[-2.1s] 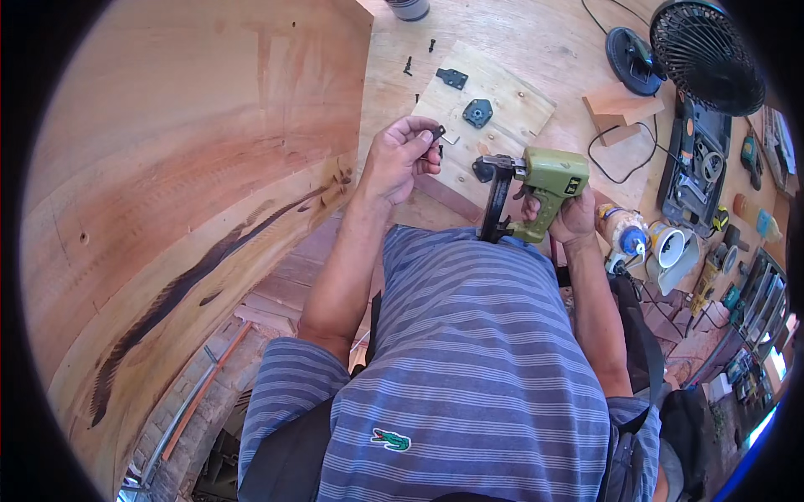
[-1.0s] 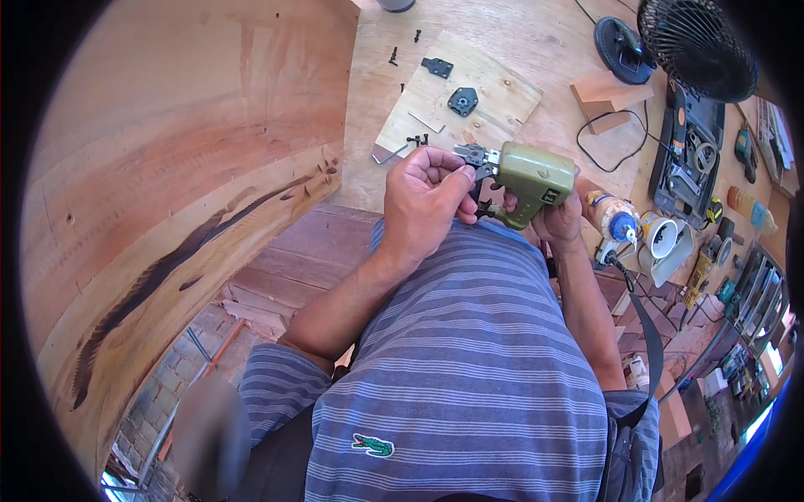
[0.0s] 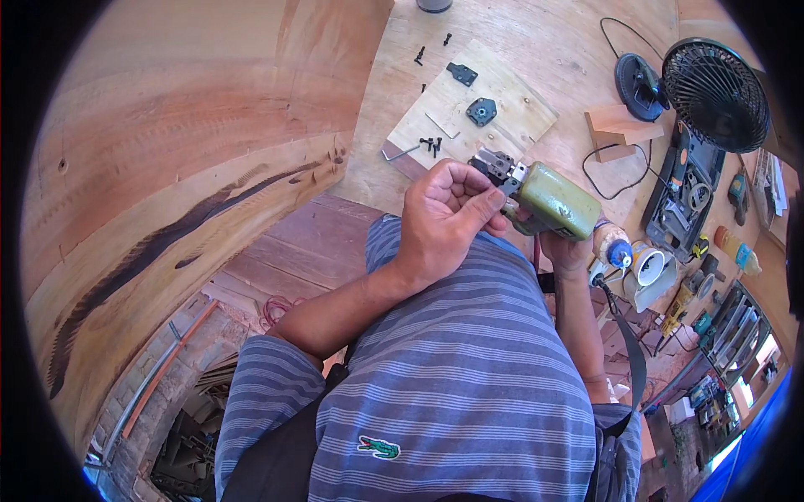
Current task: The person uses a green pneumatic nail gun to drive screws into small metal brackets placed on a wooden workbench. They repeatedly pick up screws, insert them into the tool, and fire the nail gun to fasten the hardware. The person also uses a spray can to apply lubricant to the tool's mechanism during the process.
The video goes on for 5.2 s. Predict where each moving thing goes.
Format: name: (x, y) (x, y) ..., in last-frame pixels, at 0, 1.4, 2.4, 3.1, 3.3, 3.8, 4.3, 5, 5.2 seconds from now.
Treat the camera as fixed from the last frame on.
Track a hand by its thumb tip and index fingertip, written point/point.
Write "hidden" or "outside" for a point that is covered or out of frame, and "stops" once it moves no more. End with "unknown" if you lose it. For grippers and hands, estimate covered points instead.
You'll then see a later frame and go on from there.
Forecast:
small flat metal piece: (509, 187) (468, 170) (479, 180) (493, 208) (495, 212) (496, 215) (490, 200) (491, 194) (499, 196)
left hand: (500, 192)/(488, 185) (452, 168)/(460, 173) (458, 177)/(465, 178) (470, 219)/(481, 220) (468, 224)/(484, 227) (473, 221)/(484, 224) (476, 200)/(474, 191) (484, 189)/(483, 181) (496, 200)/(490, 190)
right hand: (593, 217)/(552, 173) (595, 199)/(542, 167) (594, 203)/(541, 170) (591, 206)/(536, 173) (592, 206)/(536, 175) (591, 204)/(537, 173) (593, 205)/(538, 173) stops

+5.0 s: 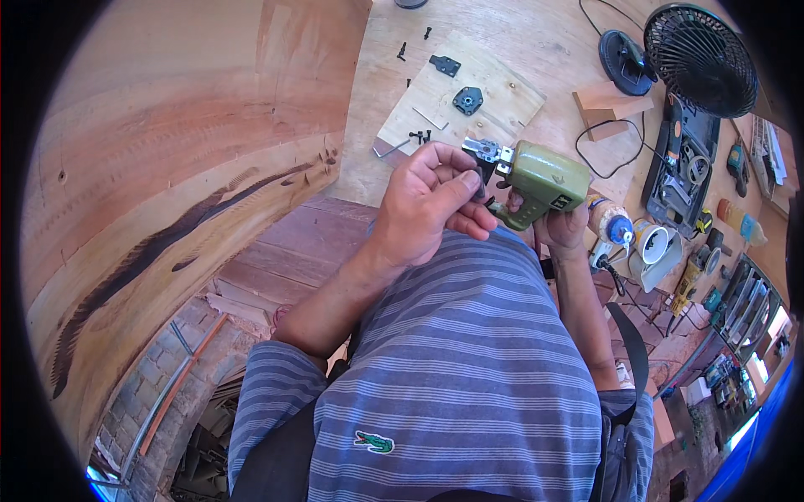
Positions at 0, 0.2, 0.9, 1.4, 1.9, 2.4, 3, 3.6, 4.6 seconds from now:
green pneumatic nail gun: (540, 178) (538, 179) (533, 187) (528, 189) (536, 188) (537, 196) (540, 200) (541, 206) (543, 211)
small flat metal piece: (480, 178) (488, 180) (488, 177) (484, 178) (491, 181) (486, 196) (489, 196) (489, 195) (495, 201)
left hand: (471, 173)/(471, 166) (485, 184)/(479, 175) (490, 181)/(476, 184) (485, 178)/(465, 182) (493, 193)/(479, 181) (491, 223)/(500, 154) (497, 225)/(501, 172) (495, 232)/(503, 174) (492, 231)/(507, 181)
right hand: (592, 178)/(529, 157) (592, 181)/(526, 156) (585, 186)/(538, 156) (584, 194)/(524, 166) (586, 197)/(541, 164) (588, 196)/(548, 158) (593, 208)/(544, 176) (590, 216)/(549, 181) (591, 225)/(543, 188)

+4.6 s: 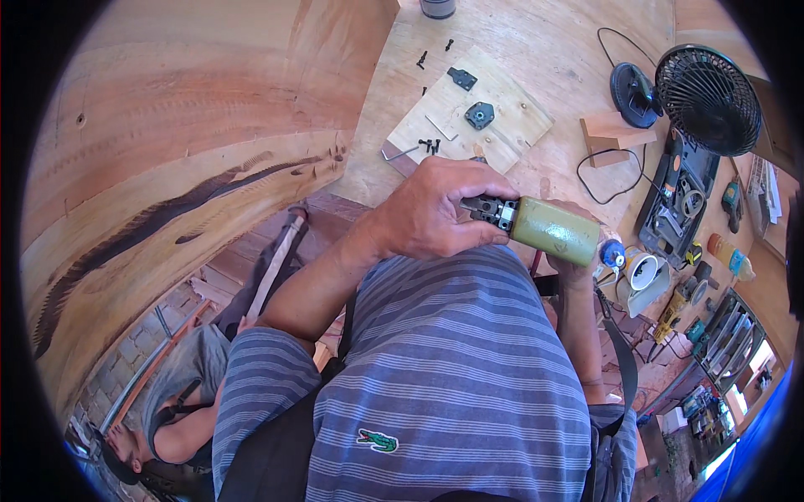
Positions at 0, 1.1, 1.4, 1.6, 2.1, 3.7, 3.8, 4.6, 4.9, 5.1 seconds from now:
green pneumatic nail gun: (543, 228) (522, 204) (524, 201) (528, 199) (526, 200) (517, 230) (522, 236) (563, 240) (583, 195) (593, 164)
lubricant spray can with red straw: (437, 6) (437, 6) (437, 6) (437, 6) (437, 6) (437, 6) (437, 6) outside outside outside
left hand: (494, 242)/(514, 196) (487, 221)/(496, 184) (492, 214)/(501, 180) (498, 212)/(510, 180) (493, 214)/(503, 180) (433, 145)/(424, 121) (443, 145)/(434, 117) (454, 0)/outside outside (475, 13)/outside
right hand: (588, 245)/(544, 207) (502, 226)/(508, 194) (504, 214)/(512, 182) (509, 211)/(513, 184) (507, 213)/(511, 187) (509, 236)/(521, 216) (513, 240)/(524, 220) (532, 238)/(556, 222) (550, 189)/(575, 175) (565, 157)/(582, 148)

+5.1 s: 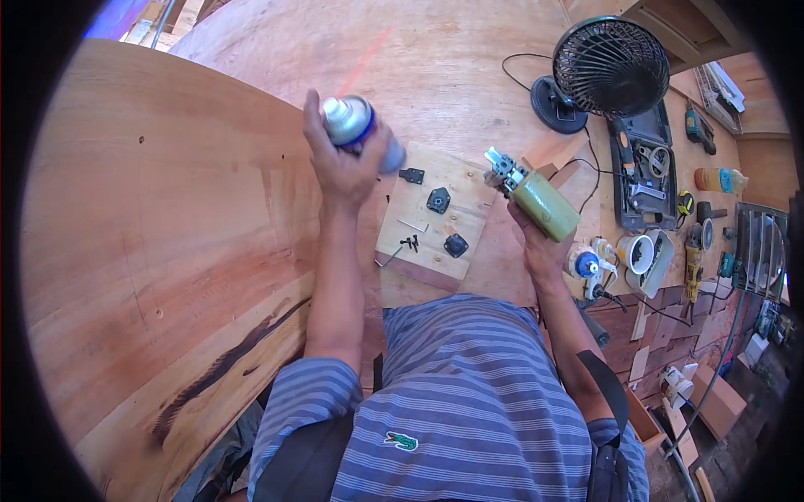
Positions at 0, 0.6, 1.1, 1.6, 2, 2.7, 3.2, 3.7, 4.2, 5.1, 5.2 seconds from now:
green pneumatic nail gun: (536, 200) (510, 182) (507, 185) (509, 184) (508, 184) (516, 208) (511, 224) (506, 214) stops
lubricant spray can with red straw: (359, 131) (395, 279) (406, 289) (412, 296) (400, 286) (346, 133) (353, 117) (393, 284) (405, 286) (417, 300) (418, 298)
left hand: (385, 132)/(316, 95) (420, 290)/(402, 236) (432, 298)/(410, 239) (434, 304)/(413, 246) (429, 298)/(406, 241) (380, 133)/(318, 110) (376, 112)/(327, 94) (417, 307)/(397, 241) (425, 307)/(406, 242) (435, 319)/(423, 258) (437, 316)/(427, 254)
right hand: (511, 207)/(522, 190) (493, 192)/(505, 172) (490, 197)/(500, 174) (490, 197)/(501, 172) (488, 197)/(501, 170) (493, 222)/(503, 204) (492, 233)/(500, 215) (492, 220)/(497, 202) stops

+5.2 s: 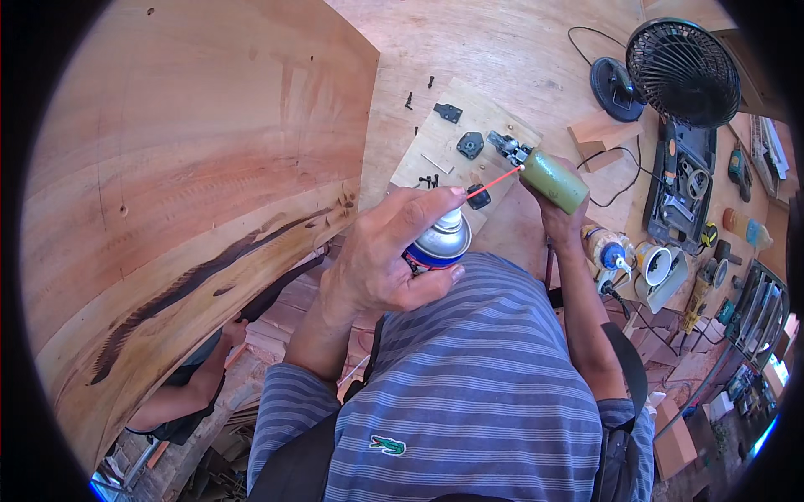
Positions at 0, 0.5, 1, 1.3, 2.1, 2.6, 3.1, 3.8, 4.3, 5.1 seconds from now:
green pneumatic nail gun: (545, 177) (546, 179) (566, 176) (591, 161) (581, 147) (572, 140) (572, 137) (559, 175) (533, 191) (541, 192)
lubricant spray can with red straw: (437, 240) (442, 228) (408, 142) (426, 28) (400, 44) stops
left hand: (451, 266)/(460, 192) (453, 256)/(459, 181) (442, 167)/(368, 84) (455, 44)/(404, 6) (461, 72)/(404, 51) (383, 285)/(359, 284) (334, 381)/(332, 396) (389, 306)/(385, 311) (392, 255)/(379, 239) (389, 189)/(381, 179)
right hand: (525, 180)/(537, 162) (526, 182)/(539, 164) (539, 191)/(547, 171) (578, 188)/(573, 170) (571, 167)/(568, 150) (553, 158)/(551, 142) (547, 161)/(547, 146) (533, 186)/(541, 173) (511, 196)/(526, 180) (516, 200)/(529, 181)

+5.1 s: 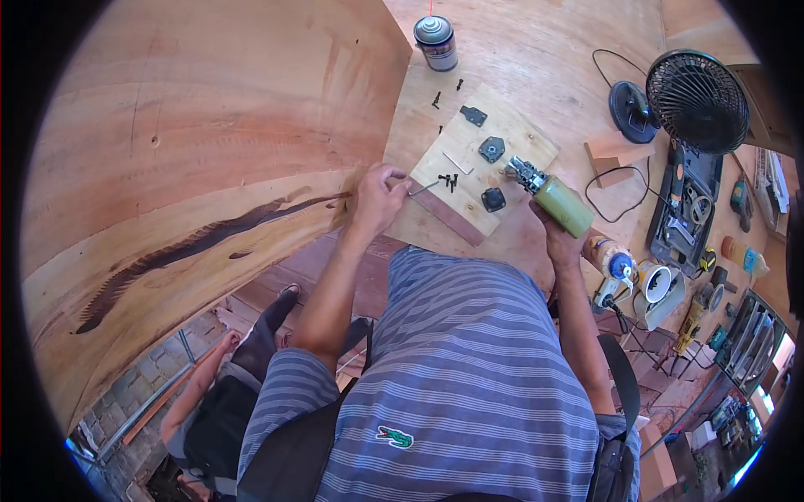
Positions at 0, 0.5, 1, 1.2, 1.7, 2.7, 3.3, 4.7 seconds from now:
black metal nose cover plate: (474, 115) (474, 115) (475, 117) (474, 119) (464, 106) (532, 174) (530, 175) (525, 170)
left hand: (408, 183)/(401, 173) (424, 134)/(422, 128) (464, 127)/(475, 107) (465, 127)/(475, 110) (464, 115)/(458, 100) (511, 181)/(528, 160) (509, 186)/(537, 161) (510, 180)/(531, 158)

